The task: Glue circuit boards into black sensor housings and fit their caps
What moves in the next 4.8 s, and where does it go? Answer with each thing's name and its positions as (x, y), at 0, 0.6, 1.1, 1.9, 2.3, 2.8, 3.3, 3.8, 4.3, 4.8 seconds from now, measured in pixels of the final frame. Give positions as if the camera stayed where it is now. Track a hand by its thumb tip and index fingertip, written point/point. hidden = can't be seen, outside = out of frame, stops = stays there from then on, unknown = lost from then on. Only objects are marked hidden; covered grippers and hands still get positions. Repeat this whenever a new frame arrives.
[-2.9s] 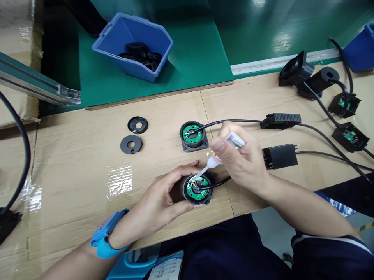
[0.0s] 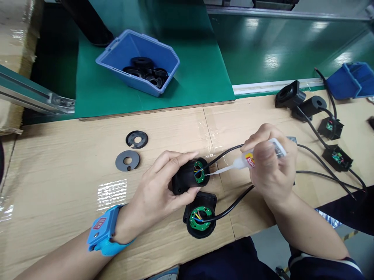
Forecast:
white glue bottle: (257, 156) (238, 155) (234, 155) (241, 91) (204, 76) (202, 80) stops
black sensor housing with cable: (192, 175) (205, 180) (204, 179) (204, 174) stops
black slotted round cap: (127, 161) (127, 161) (127, 161) (124, 161) (111, 164) (190, 216) (173, 236) (205, 227) (206, 226) (203, 214)
left hand: (196, 183)/(198, 155) (205, 194)/(208, 162) (205, 194)/(208, 163) (108, 168)/(126, 159) (116, 174)/(116, 166) (203, 235)/(184, 232) (171, 258)/(173, 252) (207, 245)/(211, 212) (189, 249)/(211, 212) (209, 247)/(211, 206)
right hand: (255, 144)/(248, 157) (222, 149)/(236, 160) (217, 149)/(232, 159) (234, 84)/(232, 82) (194, 86)/(204, 68) (231, 214)/(227, 203) (227, 211)/(229, 210) (227, 211)/(228, 208) (230, 225)/(231, 212) (211, 248)/(215, 236)

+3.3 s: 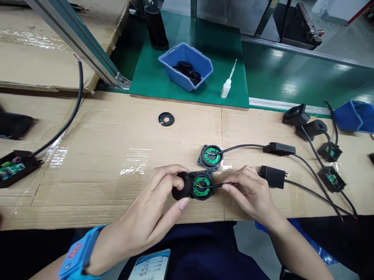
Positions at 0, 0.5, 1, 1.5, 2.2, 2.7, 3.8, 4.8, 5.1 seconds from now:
black slotted round cap: (182, 185) (207, 187) (210, 182) (205, 184) (203, 185) (204, 183) stops
left hand: (180, 196)/(182, 192) (205, 201)/(213, 177) (196, 188)/(213, 179) (204, 208)/(213, 178) (207, 177)/(208, 173) (207, 178)/(208, 172) (192, 181)/(211, 181) (211, 170)/(216, 153) (206, 170)/(212, 156)
right hand: (224, 185)/(226, 184) (225, 185)/(226, 183) (225, 193)/(228, 183) (207, 205)/(210, 201) (210, 204)/(210, 200) (210, 209)/(211, 200) (209, 200)/(209, 199) (211, 199)/(207, 196) (211, 202)/(211, 195)

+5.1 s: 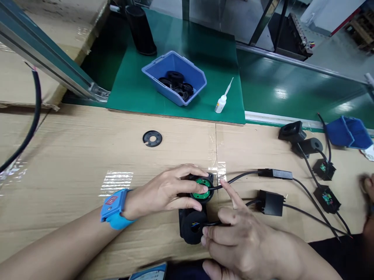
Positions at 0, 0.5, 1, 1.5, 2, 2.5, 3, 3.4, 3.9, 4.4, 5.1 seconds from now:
black slotted round cap: (152, 138) (152, 138) (152, 140) (163, 139) (163, 141) (205, 187) (207, 186) (203, 187) (204, 185) (202, 188) (202, 188)
left hand: (199, 209)/(206, 192) (200, 211)/(208, 186) (147, 144)/(159, 136) (161, 136)/(161, 140) (176, 148)/(165, 136) (211, 210)/(218, 182) (214, 204)/(215, 177) (202, 202)/(211, 180) (215, 177)/(225, 169) (204, 190)/(221, 166) (197, 189)/(209, 177)
right hand: (205, 259)/(206, 245) (204, 255)/(206, 245) (205, 252)/(207, 248) (208, 252)/(209, 253) (211, 252)/(215, 254) (209, 252)/(214, 250) (209, 257)/(216, 250) (207, 228)/(207, 198) (205, 223)/(207, 199) (211, 212)/(206, 201) (212, 209)/(203, 201)

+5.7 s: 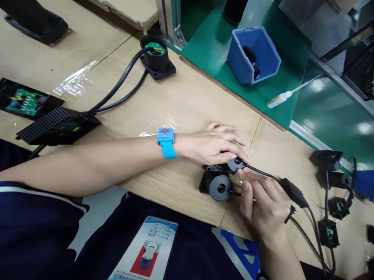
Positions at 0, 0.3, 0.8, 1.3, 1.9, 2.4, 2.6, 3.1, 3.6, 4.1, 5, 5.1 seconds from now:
black sensor housing with cable: (216, 184) (216, 184) (216, 184) (216, 184) (220, 186) (218, 185) (218, 184) (219, 184) (220, 186) (218, 196) (217, 203) (218, 204)
black sensor housing with cable: (234, 163) (235, 163) (235, 162) (240, 158) (234, 160) stops
black slotted round cap: (221, 187) (221, 187) (221, 187) (221, 187) (222, 186) (221, 187) (223, 185) (227, 178) (227, 179) (224, 189) (225, 195) (226, 195)
black slotted round cap: (236, 163) (237, 162) (238, 162) (242, 157) (238, 159) stops
left hand: (234, 157)/(246, 161) (232, 158)/(248, 161) (233, 161)/(247, 160) (228, 192)/(232, 172) (221, 202)/(208, 194) (214, 206)/(216, 184) (222, 205)/(225, 174) (227, 201)/(224, 169) (228, 202)/(222, 168) (223, 209)/(226, 177) (225, 217)/(224, 200) (229, 218)/(225, 201)
right hand: (243, 181)/(238, 176) (241, 177)/(238, 176) (242, 177)/(239, 176) (242, 177)/(241, 178) (240, 177)/(242, 177) (222, 195)/(240, 175) (226, 192)/(240, 175) (241, 183)/(240, 177) (222, 207)/(240, 175) (215, 213)/(227, 194) (228, 225)/(227, 206) (227, 223)/(230, 203)

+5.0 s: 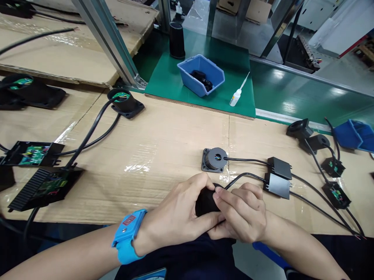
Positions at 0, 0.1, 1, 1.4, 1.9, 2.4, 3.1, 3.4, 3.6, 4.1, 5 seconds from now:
black sensor housing with cable: (208, 202) (208, 202) (210, 212) (212, 220) (212, 221) (213, 218) (212, 211) (215, 210) (211, 197) (205, 191) (205, 191)
black slotted round cap: (212, 191) (211, 191) (212, 197) (214, 198) (216, 201) (219, 202) (217, 200) (219, 200) (215, 198) (207, 193) (207, 193)
left hand: (217, 213)/(211, 197) (220, 211)/(212, 197) (225, 227)/(214, 195) (209, 224)/(211, 206) (207, 223)/(210, 210) (205, 240)/(216, 193) (213, 228)/(217, 182) (215, 223)/(218, 182) (208, 217)/(221, 180) (220, 173)/(226, 145) (211, 170)/(216, 160)
right hand: (219, 217)/(216, 201) (217, 215)/(217, 197) (214, 239)/(217, 198) (207, 240)/(221, 204) (211, 255)/(229, 212) (228, 258)/(229, 217) (215, 240)/(232, 223) (219, 278)/(255, 222) (284, 254)/(286, 211) (247, 156)/(244, 154) (248, 158)/(249, 151)

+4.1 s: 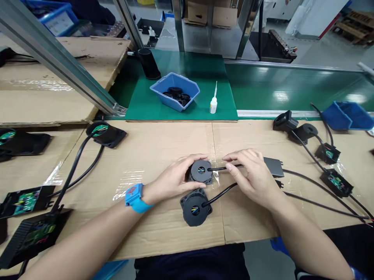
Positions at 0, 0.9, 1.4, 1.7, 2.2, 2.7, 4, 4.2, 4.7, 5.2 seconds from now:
black sensor housing with cable: (195, 207) (195, 207) (195, 207) (197, 206) (253, 139) (257, 131) stops
black sensor housing with cable: (200, 172) (197, 171) (197, 173) (198, 172) (270, 130) (277, 133) stops
black slotted round cap: (195, 210) (195, 210) (195, 210) (197, 208) (257, 135) (261, 127) stops
black slotted round cap: (201, 170) (197, 171) (198, 172) (199, 170) (273, 126) (282, 128) stops
finned black driver box with cabled housing: (36, 236) (36, 236) (36, 236) (36, 236) (36, 236) (36, 236) (36, 236) (36, 236) (19, 246) (33, 241)
open black driver box with cabled housing: (27, 201) (27, 201) (27, 201) (27, 201) (27, 201) (27, 201) (27, 201) (27, 201) outside outside
left hand: (206, 186)/(208, 156) (197, 184)/(199, 174) (192, 186)/(200, 180) (181, 166)/(187, 164) (181, 167)/(187, 164) (191, 174)/(194, 171) outside/(17, 212) (23, 216)/(25, 189) outside outside
right hand: (229, 164)/(226, 161) (228, 167)/(227, 160) (220, 202)/(222, 178) (221, 200)/(221, 194) (278, 134)/(279, 137) (300, 134)/(309, 129) (221, 208)/(212, 193) outside outside outside

